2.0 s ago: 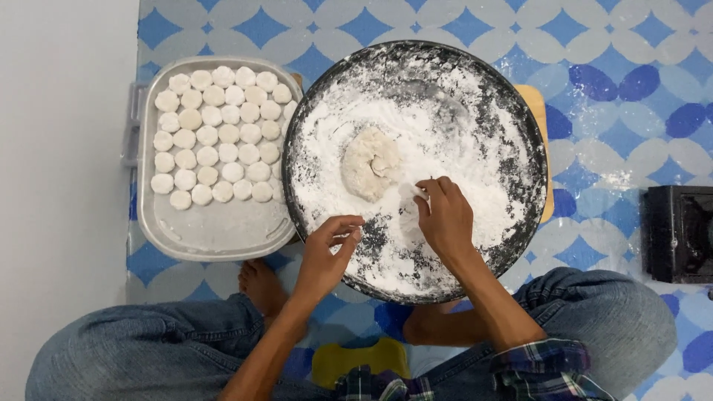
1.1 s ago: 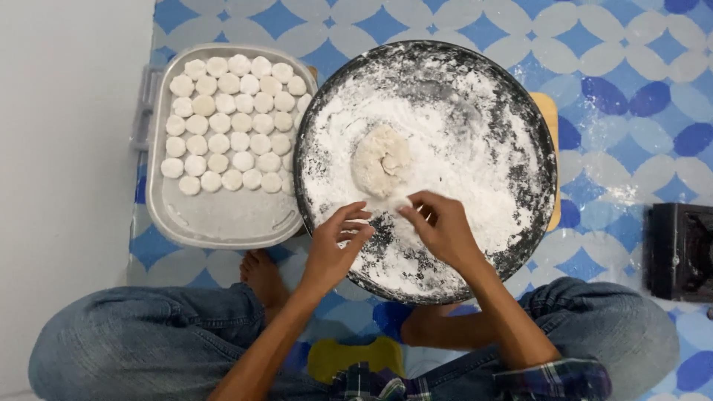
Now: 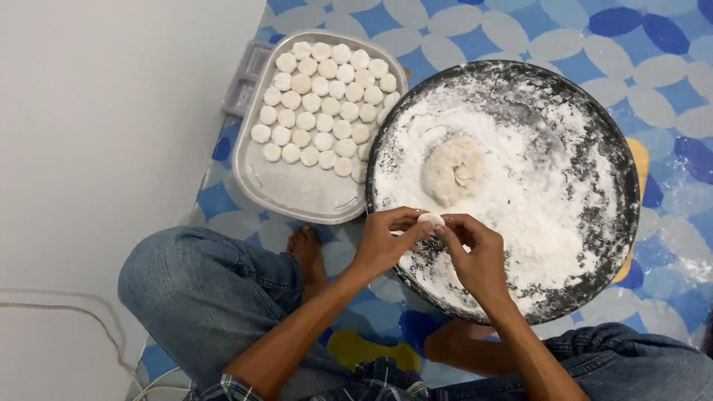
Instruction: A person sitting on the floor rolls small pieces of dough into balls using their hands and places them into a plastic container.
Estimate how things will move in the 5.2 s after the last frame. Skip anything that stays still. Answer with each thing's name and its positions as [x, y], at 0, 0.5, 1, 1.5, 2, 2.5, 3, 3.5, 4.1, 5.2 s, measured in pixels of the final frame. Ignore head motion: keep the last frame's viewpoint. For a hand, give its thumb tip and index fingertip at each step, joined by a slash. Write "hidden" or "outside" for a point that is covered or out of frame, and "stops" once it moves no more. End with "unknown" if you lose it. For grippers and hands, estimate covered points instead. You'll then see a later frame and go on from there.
small white dough disc: [431, 222] [312, 161] [265, 154] [265, 152] [264, 158] [262, 165] stops
large lump of dough: [453, 170] [453, 170] [453, 170] [453, 170] [453, 170] [453, 170] [463, 164] [462, 166] [456, 163] [470, 172]
left hand: [427, 222]/[429, 216] [304, 158]/[301, 155] [264, 158]/[253, 146] [272, 157]/[272, 148] [273, 157]/[273, 150] [295, 150]/[291, 133] [436, 197]/[463, 171] [441, 196]/[461, 177] [437, 184]/[454, 173] [467, 197]/[476, 147]
right hand: [439, 230]/[439, 220] [426, 233]/[421, 220] [428, 238]/[423, 223] [427, 241]/[422, 227] [466, 210]/[464, 201] [450, 211]/[457, 190] [443, 204]/[458, 186] [454, 199]/[456, 187] [466, 221]/[457, 219] [469, 183]/[479, 157]

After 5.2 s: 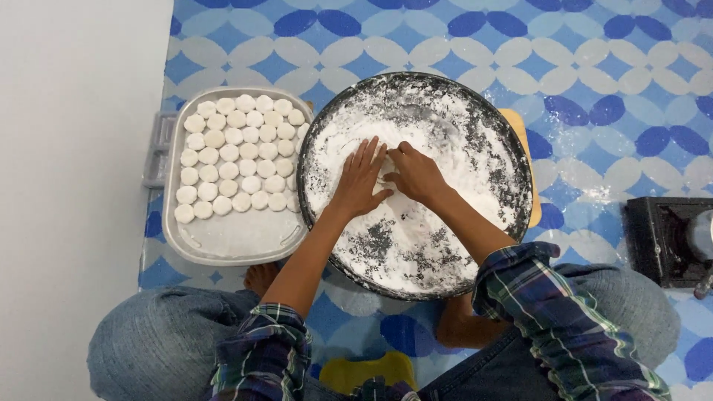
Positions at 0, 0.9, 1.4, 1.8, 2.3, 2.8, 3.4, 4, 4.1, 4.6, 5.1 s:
large lump of dough: [383, 167] [379, 169] [371, 166] [369, 163] [370, 160] [364, 159] [372, 164] [413, 168] [408, 168] [379, 162] [370, 166]
small white dough piece: hidden hidden [449, 160] [458, 150] [462, 156] [409, 172] [421, 168] [442, 173] [437, 171] [447, 164] [458, 156]
left hand: [392, 191]/[384, 145] [371, 165]/[382, 157] [390, 178]/[387, 163] [379, 170]/[386, 163] [383, 166]/[385, 157] [352, 151]/[375, 142] [355, 137]/[366, 137] [411, 141]/[407, 127] [393, 141]/[392, 136] [380, 148]/[380, 143] [357, 154]/[351, 142]
right hand: [390, 178]/[391, 153] [406, 162]/[401, 157] [444, 185]/[447, 154] [455, 154]/[443, 148] [473, 139]/[446, 157] [413, 160]/[398, 163] [427, 152]/[411, 152] [444, 159]/[435, 153] [441, 161]/[429, 155] [460, 150]/[435, 154] [451, 160]/[451, 140]

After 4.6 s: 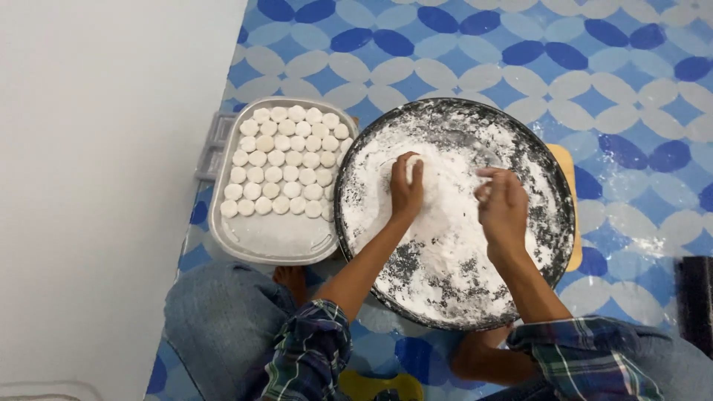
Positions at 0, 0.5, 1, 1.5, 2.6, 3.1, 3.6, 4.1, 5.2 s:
large lump of dough: [417, 174] [406, 177] [416, 163] [416, 163] [416, 163] [414, 169] [418, 159] stops
small white dough piece: [487, 183] [499, 177] [444, 208] [431, 219] [376, 178] [383, 182] [392, 191] [411, 205] [426, 201]
left hand: [419, 161]/[419, 155] [394, 164]/[389, 151] [460, 225]/[454, 211] [431, 219]/[428, 229] [385, 175]/[392, 175] [383, 176]/[395, 174] [404, 186]/[404, 188] [416, 211]/[410, 206] [433, 201]/[443, 202]
right hand: [503, 171]/[476, 172] [492, 180]/[493, 160] [442, 216]/[452, 162] [419, 235]/[416, 201] [422, 210]/[431, 183] [402, 189]/[433, 175] [419, 181]/[433, 166] [422, 189]/[424, 175] [420, 211]/[423, 185]

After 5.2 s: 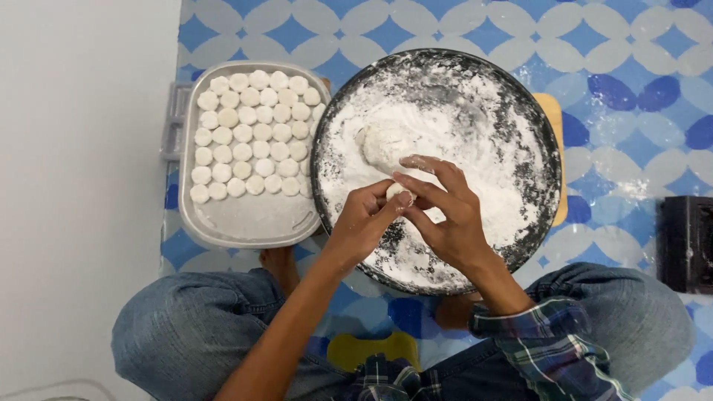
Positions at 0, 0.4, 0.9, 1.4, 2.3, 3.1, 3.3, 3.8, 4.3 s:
large lump of dough: [389, 145] [389, 145] [389, 145] [389, 145] [389, 145] [383, 153] [395, 148] [422, 164] [422, 165]
small white dough piece: [400, 195] [401, 201] [404, 204] [385, 204] [384, 203] [355, 192] [359, 203] [365, 211] [382, 216]
left hand: [406, 196]/[420, 194] [395, 196]/[413, 203] [386, 188]/[416, 206] [379, 193]/[398, 212] [373, 199]/[393, 204] [350, 179]/[365, 181] [375, 193]/[380, 195] [389, 200]/[389, 218] [400, 217]/[401, 213]
right hand: [395, 206]/[395, 179] [391, 213]/[395, 178] [397, 209]/[400, 195] [388, 215]/[376, 175] [382, 213]/[368, 180] [390, 174]/[398, 138] [404, 164]/[415, 139] [434, 178]/[426, 132] [432, 154]/[439, 145]

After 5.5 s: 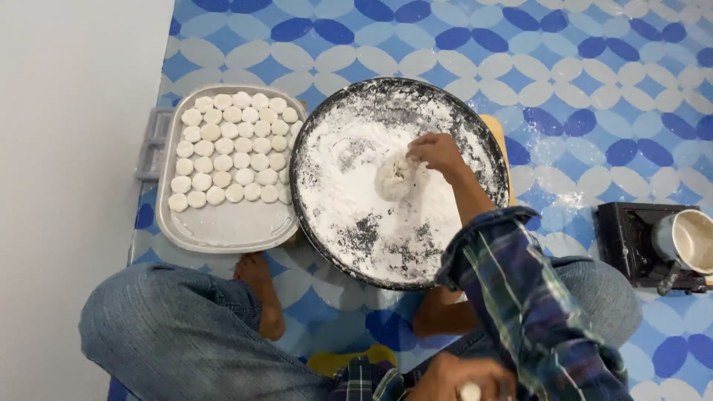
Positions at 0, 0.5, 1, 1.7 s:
large lump of dough: [397, 177] [410, 178] [422, 176] [403, 169]
small white dough piece: [470, 391] [472, 360] [475, 330] [375, 195]
right hand: [410, 153]/[410, 147] [432, 131]/[426, 122] [443, 161]/[449, 160] [409, 164]/[409, 156]

